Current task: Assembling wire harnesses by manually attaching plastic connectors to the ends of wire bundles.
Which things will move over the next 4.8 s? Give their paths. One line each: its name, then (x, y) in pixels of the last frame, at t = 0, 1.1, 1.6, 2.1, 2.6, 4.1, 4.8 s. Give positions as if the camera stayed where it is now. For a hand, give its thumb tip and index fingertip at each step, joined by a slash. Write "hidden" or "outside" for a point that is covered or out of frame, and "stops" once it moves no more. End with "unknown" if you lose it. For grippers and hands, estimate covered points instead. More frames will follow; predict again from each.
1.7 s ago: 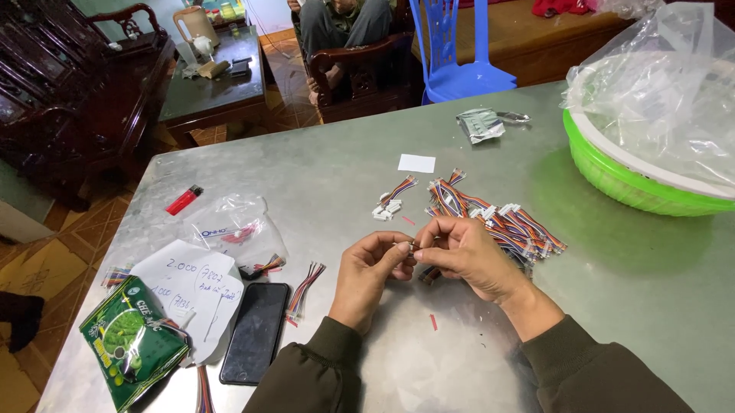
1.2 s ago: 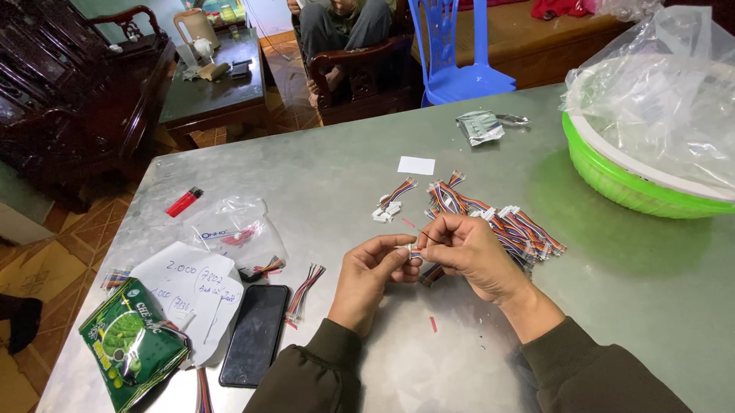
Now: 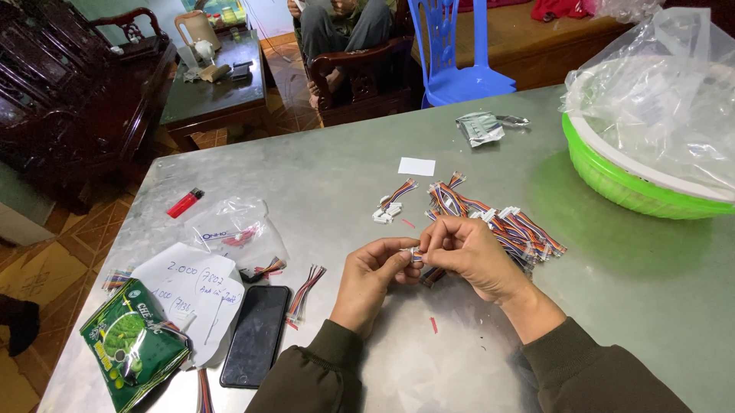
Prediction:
multicolored wire bundle: (421, 255) (452, 243) (458, 254) (458, 254) hidden hidden hidden
white plastic connector: (412, 255) (434, 241) (435, 252) stops
multicolored wire bundle: (400, 192) (400, 192) (400, 192) (400, 192) (391, 198) (386, 242) (421, 231)
bunch of white plastic connectors: (387, 212) (387, 212) (387, 212) (387, 212) (383, 211) (383, 252) hidden
left hand: (408, 253)/(415, 243) (395, 244)/(392, 224) (385, 242)/(370, 218) (386, 257)/(365, 218) (373, 261)/(364, 219) (362, 254)/(353, 220) (420, 253)/(422, 257)
right hand: (419, 261)/(429, 257) (435, 234)/(444, 231) (472, 205)/(478, 208) (439, 217)/(435, 210) (409, 214)/(390, 197) (400, 244)/(403, 243) (425, 229)/(426, 228)

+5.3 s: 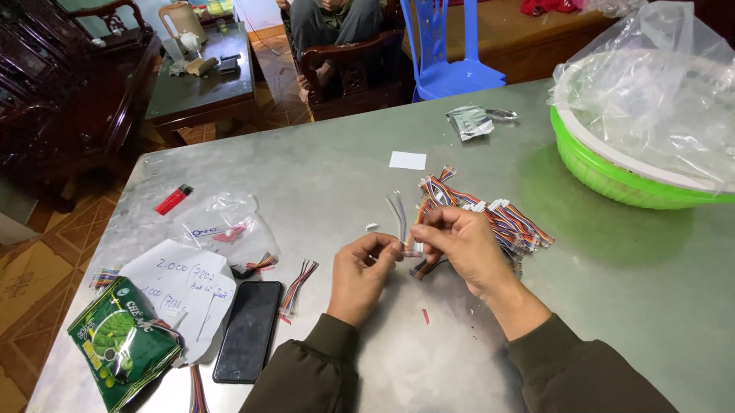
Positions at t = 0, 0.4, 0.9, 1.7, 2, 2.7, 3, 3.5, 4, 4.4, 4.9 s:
multicolored wire bundle: (410, 227) (438, 215) (431, 212) (412, 231) stops
left hand: (397, 245)/(402, 247) (400, 259)/(405, 244) (392, 255)/(390, 250) (387, 237)/(393, 225) (390, 239)/(394, 229) (392, 242)/(396, 233) (397, 239)/(399, 236) (397, 249)/(399, 229) (398, 250)/(402, 230) (396, 248)/(400, 233) (397, 242)/(400, 236)
right hand: (412, 229)/(417, 228) (430, 205)/(432, 204) (423, 226)/(421, 223) (406, 246)/(407, 241) (404, 250)/(404, 241) (403, 245)/(405, 243) (402, 246)/(406, 244) (409, 248)/(414, 243) (414, 251)/(414, 244) (407, 252)/(412, 247) (402, 254)/(411, 246)

